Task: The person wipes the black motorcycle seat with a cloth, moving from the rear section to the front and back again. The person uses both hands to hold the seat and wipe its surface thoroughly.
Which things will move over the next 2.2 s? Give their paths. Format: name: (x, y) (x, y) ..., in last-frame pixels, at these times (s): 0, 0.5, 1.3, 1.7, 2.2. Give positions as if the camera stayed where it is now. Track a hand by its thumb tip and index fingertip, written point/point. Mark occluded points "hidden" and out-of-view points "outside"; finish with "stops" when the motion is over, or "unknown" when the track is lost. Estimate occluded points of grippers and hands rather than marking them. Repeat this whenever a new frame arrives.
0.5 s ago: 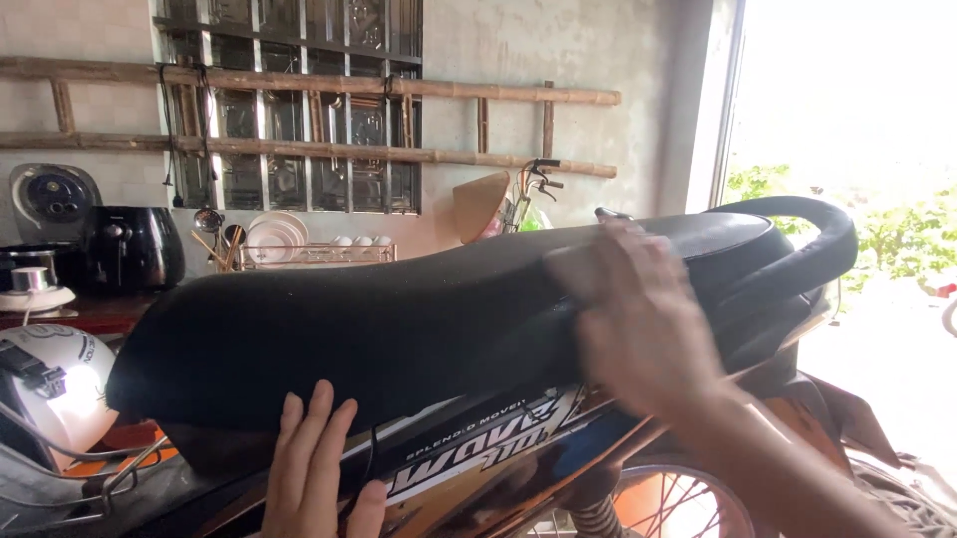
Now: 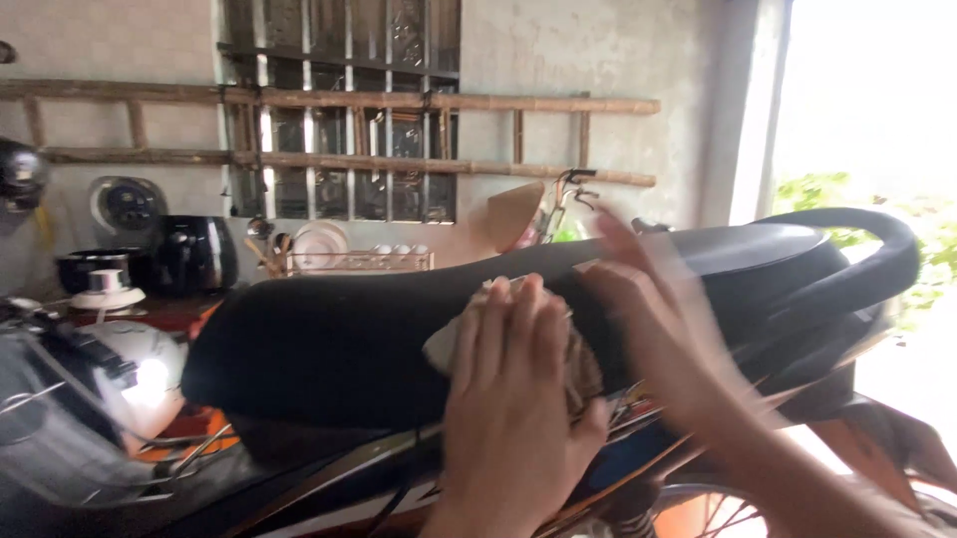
beige wiping cloth: (511, 347) (244, 377) (316, 304) (438, 329) (325, 369)
left hand: (599, 409)/(559, 306) (295, 368)/(285, 330) (331, 303)/(354, 308) (474, 383)/(491, 365) (333, 367)/(342, 330)
right hand: (591, 270)/(595, 210) (741, 292)/(761, 321) (624, 419)/(647, 337) (622, 458)/(660, 368) (601, 500)/(656, 377)

